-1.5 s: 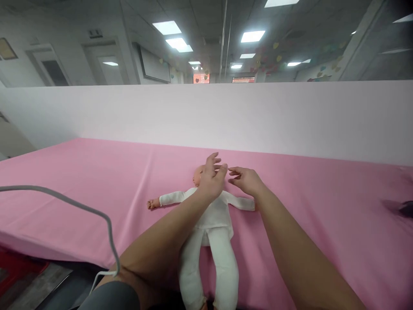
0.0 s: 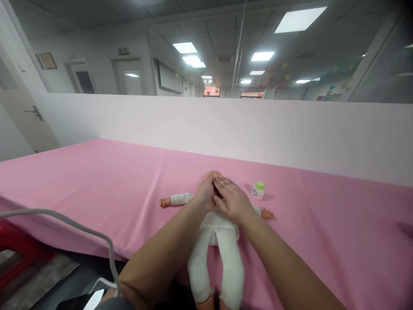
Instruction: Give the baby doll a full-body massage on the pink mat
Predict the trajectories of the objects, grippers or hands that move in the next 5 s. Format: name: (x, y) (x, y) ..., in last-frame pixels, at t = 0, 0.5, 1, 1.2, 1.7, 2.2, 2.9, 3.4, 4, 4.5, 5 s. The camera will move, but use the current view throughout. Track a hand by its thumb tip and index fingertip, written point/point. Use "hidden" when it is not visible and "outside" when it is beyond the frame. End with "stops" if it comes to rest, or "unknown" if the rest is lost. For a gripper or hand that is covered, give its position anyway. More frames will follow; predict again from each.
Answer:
left hand: (214, 174)/(226, 177) (200, 176)/(220, 176) (192, 175)/(213, 175) (196, 178)/(219, 178) (192, 176)/(215, 177) (204, 178)/(222, 183) (209, 241)/(221, 245) (208, 240)/(221, 241) (219, 220)/(228, 209) (208, 203)/(210, 194) (209, 205)/(210, 193)
right hand: (218, 195)/(214, 179) (199, 222)/(200, 193) (205, 222)/(206, 196) (199, 218)/(201, 193) (207, 225)/(208, 200) (218, 207)/(223, 189) (223, 245)/(210, 227) (224, 209)/(228, 197) (226, 227)/(227, 199) (227, 225)/(229, 200) (217, 253)/(204, 226)

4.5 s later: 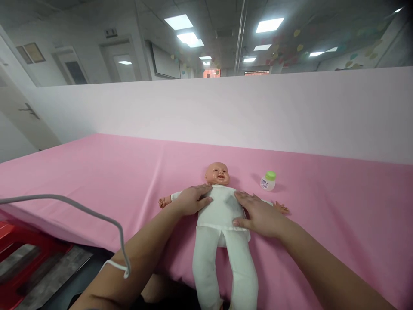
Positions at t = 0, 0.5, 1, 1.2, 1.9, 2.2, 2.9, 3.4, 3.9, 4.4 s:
left hand: (212, 199)/(214, 188) (213, 201)/(214, 188) (213, 203)/(214, 188) (212, 201)/(214, 187) (224, 259)/(236, 230) (227, 211)/(228, 195) (213, 199)/(215, 187) (215, 201)/(217, 189) (213, 207)/(216, 194) (224, 244)/(234, 226)
right hand: (234, 222)/(235, 194) (225, 260)/(208, 227) (223, 210)/(227, 188) (229, 209)/(232, 191) (229, 211)/(232, 190) (230, 212)/(233, 191) (238, 273)/(218, 240) (219, 220)/(219, 193) (227, 207)/(232, 191) (227, 207)/(233, 192)

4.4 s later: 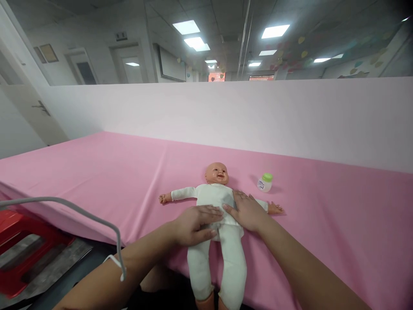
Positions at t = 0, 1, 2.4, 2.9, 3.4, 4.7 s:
left hand: (218, 236)/(229, 221) (209, 197)/(208, 186) (190, 191)/(192, 184) (172, 201)/(167, 200) (173, 193)/(171, 192) (171, 187)/(171, 187)
right hand: (223, 205)/(231, 191) (220, 244)/(205, 236) (250, 198)/(253, 189) (272, 213)/(275, 211) (266, 204)/(267, 203) (269, 195)/(266, 197)

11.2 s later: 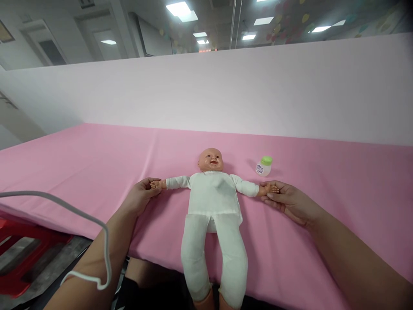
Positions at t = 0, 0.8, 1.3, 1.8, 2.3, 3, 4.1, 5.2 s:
left hand: (163, 188)/(162, 182) (159, 174)/(158, 176) (196, 186)/(198, 177) (210, 205)/(217, 197) (163, 171)/(164, 170) (189, 174)/(187, 166) (163, 170)/(164, 172) (208, 194)/(215, 187)
right hand: (266, 193)/(262, 185) (273, 172)/(273, 173) (235, 189)/(229, 180) (226, 209)/(214, 202) unknown

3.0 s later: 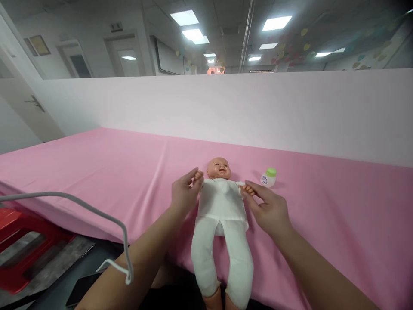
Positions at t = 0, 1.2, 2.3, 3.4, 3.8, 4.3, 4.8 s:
left hand: (201, 178)/(199, 171) (175, 174)/(176, 176) (217, 198)/(223, 192) (178, 183)/(176, 181) (176, 170)/(181, 171) (218, 198)/(223, 189) (216, 196)/(218, 188)
right hand: (247, 193)/(246, 183) (272, 180)/(268, 181) (231, 210)/(221, 201) (267, 189)/(267, 187) (266, 181)/(271, 178) (233, 209)/(222, 200) (234, 209)/(226, 198)

